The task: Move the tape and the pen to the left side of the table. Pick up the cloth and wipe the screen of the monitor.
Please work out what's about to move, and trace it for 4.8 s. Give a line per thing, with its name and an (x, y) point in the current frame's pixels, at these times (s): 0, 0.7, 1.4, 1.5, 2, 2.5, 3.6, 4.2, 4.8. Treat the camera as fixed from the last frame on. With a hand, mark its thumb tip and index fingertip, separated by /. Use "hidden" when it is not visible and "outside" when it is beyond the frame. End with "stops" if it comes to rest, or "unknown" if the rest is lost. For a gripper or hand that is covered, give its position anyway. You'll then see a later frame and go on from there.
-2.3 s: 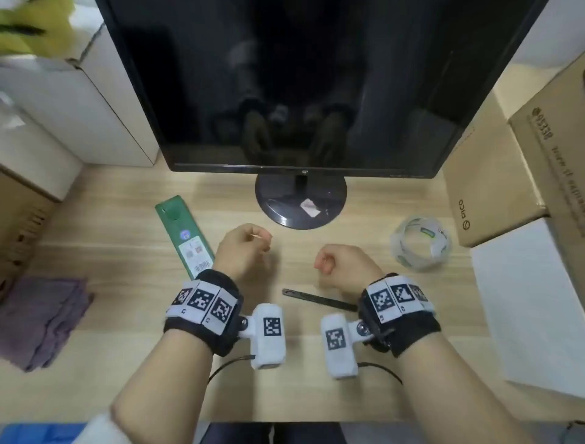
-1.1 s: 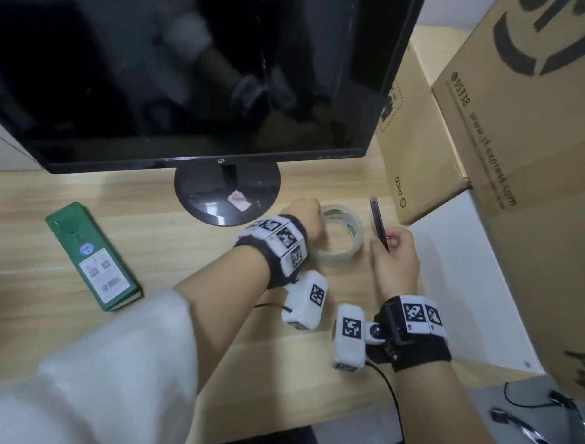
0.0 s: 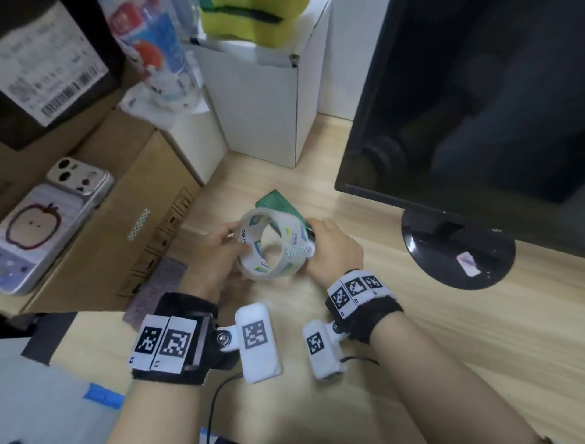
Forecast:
black pen: hidden (262, 160) (287, 184) (288, 198) (283, 218) (283, 218) hidden hidden hidden
clear tape roll: (272, 244) (228, 215) (233, 187) (229, 188) stops
flat green box: (282, 212) (254, 166) stops
purple cloth: (155, 291) (155, 291) (155, 291) (155, 291) (206, 291) (220, 291) outside (493, 98) (479, 203)
black computer monitor: (489, 124) (489, 124) (489, 124) (489, 124) (489, 124) (489, 124) (525, 141) (535, 147) (511, 137)
left hand: (249, 248)/(254, 228) (212, 213)/(209, 203) (250, 209)/(211, 173) (245, 208)/(209, 173) (194, 295)/(217, 267) (228, 284)/(236, 267) (367, 52)/(405, 73) (451, 111)/(406, 111) (389, 109)/(429, 114)
right hand: (302, 249)/(304, 222) (275, 185)/(270, 164) (298, 198)/(294, 187) (298, 210)/(294, 199) (243, 232)/(243, 220) (215, 305)/(219, 258) outside (450, 145)/(483, 61) (459, 229)/(461, 183)

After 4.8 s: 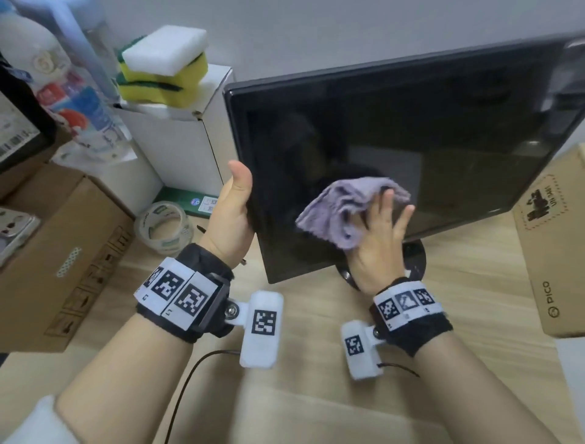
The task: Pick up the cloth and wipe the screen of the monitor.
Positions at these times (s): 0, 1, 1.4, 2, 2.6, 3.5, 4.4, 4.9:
purple cloth: (347, 209) (357, 256) (370, 237) (262, 80) (465, 20) (490, 202) (553, 200) (467, 240)
black computer monitor: (393, 160) (386, 156) (391, 159) (411, 164) (410, 160) (417, 154) (409, 149) (408, 149)
left hand: (241, 145)/(285, 147) (230, 159)/(288, 151) (234, 161)/(293, 164) (238, 125)/(268, 128) (244, 25)/(267, 7) (417, 48)/(349, 65) (419, 42)/(344, 51) (421, 41)/(343, 59)
right hand: (347, 232)/(343, 196) (355, 278)/(346, 257) (337, 266)/(347, 246) (272, 111)/(272, 74) (450, 70)/(455, 60) (444, 214)/(434, 208) (495, 206)/(540, 202) (446, 249)/(467, 234)

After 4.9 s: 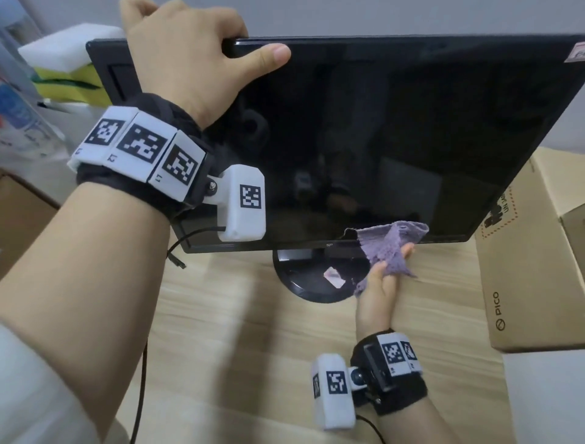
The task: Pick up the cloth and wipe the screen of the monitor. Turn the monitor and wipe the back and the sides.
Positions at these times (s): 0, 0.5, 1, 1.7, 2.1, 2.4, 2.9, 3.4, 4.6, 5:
purple cloth: (388, 247) (273, 263) (337, 262) (303, 276) (306, 279) (330, 264) (337, 265) (424, 314) outside (492, 251)
black computer monitor: (334, 151) (328, 147) (325, 145) (326, 152) (326, 154) (329, 153) (330, 152) (319, 154) (431, 237) (318, 244)
left hand: (289, 33)/(232, 55) (286, 33)/(232, 64) (284, 39)/(244, 52) (289, 39)/(236, 59) (287, 42)/(235, 61) (284, 42)/(235, 61) (282, 46)/(231, 65) (414, 89)/(377, 45) (571, 215)/outside unknown
right hand: (380, 256)/(407, 241) (296, 245)/(275, 243) (323, 255)/(326, 249) (316, 292)/(307, 260) (320, 297)/(309, 266) (337, 266)/(336, 255) (347, 260)/(334, 257) (466, 292)/(453, 293) outside unknown

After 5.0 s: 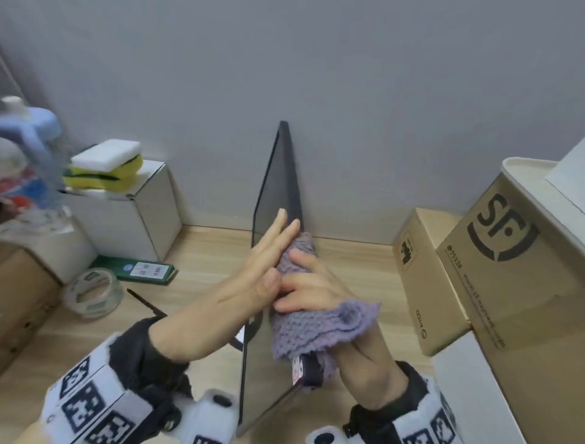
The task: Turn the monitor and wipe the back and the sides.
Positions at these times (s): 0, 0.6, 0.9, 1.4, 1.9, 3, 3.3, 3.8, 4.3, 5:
purple cloth: (356, 250) (225, 200) (218, 187) (293, 182) (150, 252) (314, 169) (203, 231) (281, 218) (231, 253) (279, 213)
black computer monitor: (286, 258) (195, 270) (198, 249) (209, 226) (216, 216) (218, 216) (226, 214) (224, 217) (211, 214) (218, 214)

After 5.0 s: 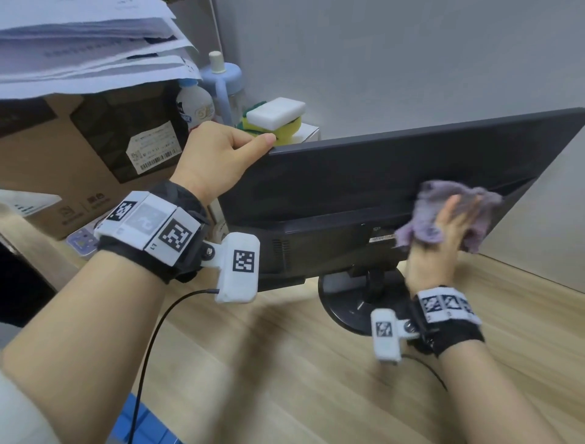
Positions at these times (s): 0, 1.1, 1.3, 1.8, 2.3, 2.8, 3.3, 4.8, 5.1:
purple cloth: (448, 214) (384, 263) (478, 225) (401, 292) (332, 287) (367, 318) (391, 294) (411, 210) (279, 225)
black computer monitor: (384, 201) (391, 200) (388, 199) (385, 200) (380, 204) (376, 196) (377, 195) (332, 194) (368, 190)
left hand: (269, 128)/(263, 155) (268, 130)/(263, 155) (268, 130)/(265, 151) (267, 130)/(264, 153) (266, 135)/(263, 159) (267, 131)/(264, 156) (267, 127)/(266, 145) (273, 126)/(241, 163) (267, 133)/(255, 171)
right hand: (420, 219)/(457, 190) (368, 257)/(371, 256) (464, 221)/(465, 226) (398, 319)/(399, 286) (323, 295)/(322, 275) (387, 334)/(367, 315) (389, 290)/(382, 280) (402, 220)/(398, 226) (267, 245)/(261, 239)

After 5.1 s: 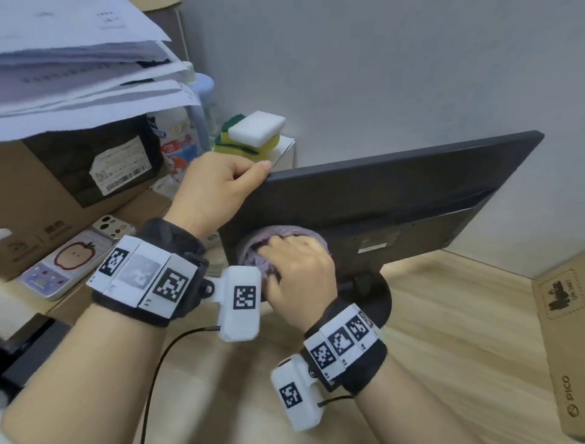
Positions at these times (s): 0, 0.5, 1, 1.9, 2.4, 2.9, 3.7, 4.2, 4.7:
purple cloth: (279, 245) (481, 202) (277, 257) (378, 220) (468, 221) (352, 280) (422, 321) (533, 389) outside
black computer monitor: (370, 211) (381, 213) (395, 216) (394, 222) (384, 214) (381, 223) (435, 268) (495, 306) (525, 340)
left hand: (268, 157)/(256, 195) (274, 151)/(271, 166) (277, 166)/(273, 191) (281, 166)/(277, 188) (277, 157)/(275, 178) (290, 176)/(291, 186) (404, 286)/(483, 255) (534, 314)/(561, 293) (444, 218)/(442, 193)
right hand: (269, 267)/(261, 261) (478, 203)/(469, 213) (247, 286)/(244, 277) (351, 240)/(352, 221) (461, 222)/(455, 216) (344, 285)/(340, 281) (420, 320)/(374, 279) (394, 415)/(483, 378) outside

